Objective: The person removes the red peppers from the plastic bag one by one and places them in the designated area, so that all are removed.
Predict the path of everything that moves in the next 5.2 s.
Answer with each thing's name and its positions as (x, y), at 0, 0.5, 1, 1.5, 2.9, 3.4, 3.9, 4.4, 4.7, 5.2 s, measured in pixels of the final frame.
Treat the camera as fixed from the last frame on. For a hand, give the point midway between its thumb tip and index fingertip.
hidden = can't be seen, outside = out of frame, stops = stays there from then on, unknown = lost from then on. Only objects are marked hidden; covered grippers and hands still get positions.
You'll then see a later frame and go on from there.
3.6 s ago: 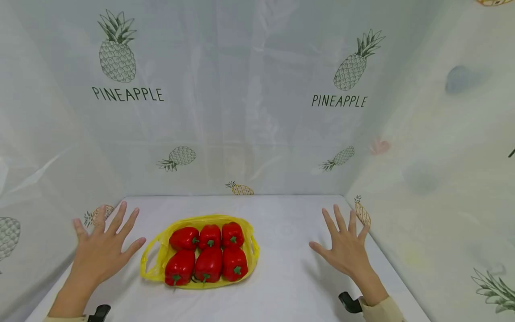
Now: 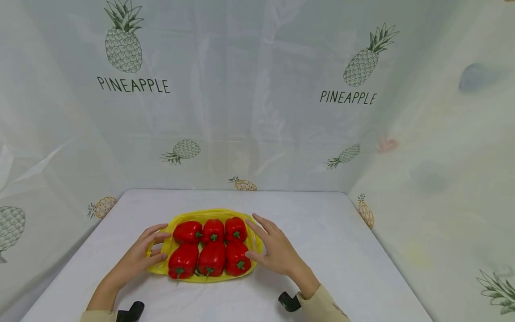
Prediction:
red bell pepper: (237, 259) (237, 259) (237, 259) (236, 258) (236, 259) (239, 249) (262, 221) (280, 216) stops
right hand: (246, 240) (241, 246) (236, 251) (231, 258) (230, 261) (236, 250) (260, 222) (278, 214) stops

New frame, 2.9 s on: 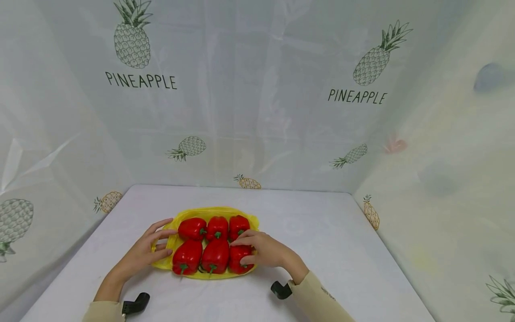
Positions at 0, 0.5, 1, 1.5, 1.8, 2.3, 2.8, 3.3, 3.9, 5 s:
red bell pepper: (241, 258) (244, 248) (267, 220) (285, 215) stops
right hand: (235, 260) (240, 249) (265, 221) (283, 214) (283, 215) (281, 216) (282, 216) (282, 214) (276, 210) (245, 231)

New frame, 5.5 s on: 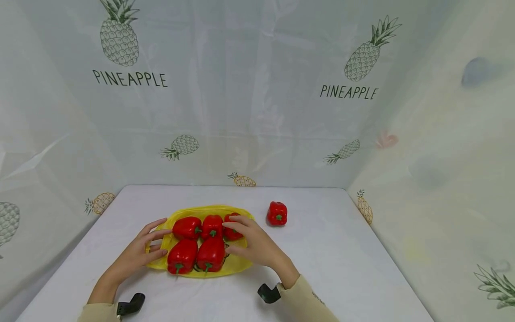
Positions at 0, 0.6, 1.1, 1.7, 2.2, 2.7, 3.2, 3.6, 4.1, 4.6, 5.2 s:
red bell pepper: (211, 254) (211, 254) (211, 254) (211, 254) (210, 255) (211, 256) (212, 257) (212, 256) (214, 255) (216, 253) (221, 246)
right hand: (224, 241) (212, 249) (210, 252) (207, 256) (205, 260) (205, 262) (207, 263) (207, 262) (209, 260) (210, 256) (216, 251)

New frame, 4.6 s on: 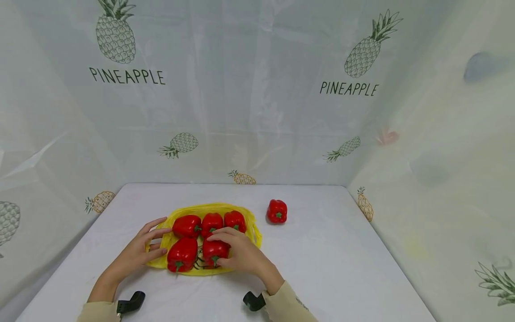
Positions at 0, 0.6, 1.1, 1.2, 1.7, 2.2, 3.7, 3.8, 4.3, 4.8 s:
red bell pepper: (216, 251) (220, 244) (227, 240) (228, 240) (239, 235) (257, 226) (302, 213) stops
right hand: (210, 255) (215, 249) (221, 244) (222, 243) (235, 239) (254, 231) (301, 215) stops

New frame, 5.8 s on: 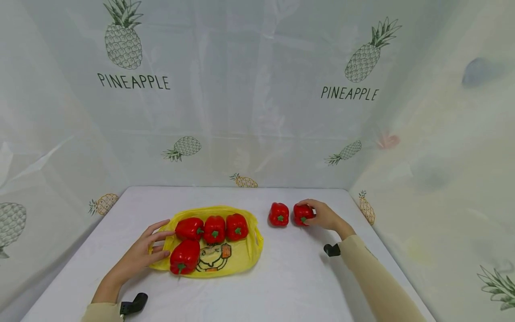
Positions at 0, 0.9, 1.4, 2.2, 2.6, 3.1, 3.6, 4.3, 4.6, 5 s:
right hand: (303, 216) (306, 216) (293, 209) (255, 217) (246, 221) (233, 228) (217, 235) (204, 245) (200, 249) (192, 253)

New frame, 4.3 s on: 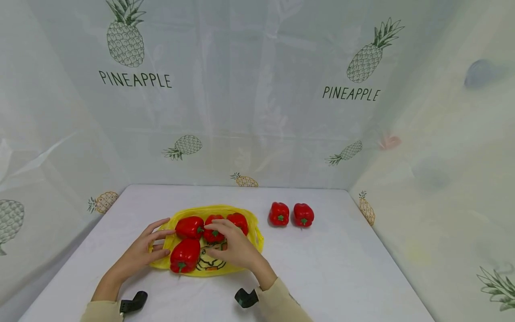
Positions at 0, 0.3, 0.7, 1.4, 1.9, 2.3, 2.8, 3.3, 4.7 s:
red bell pepper: (185, 256) (185, 256) (185, 256) (185, 256) (184, 257) (187, 260) (189, 259) (193, 258) (212, 239)
right hand: (204, 244) (200, 248) (193, 252) (185, 259) (181, 263) (182, 264) (184, 263) (188, 261) (210, 239)

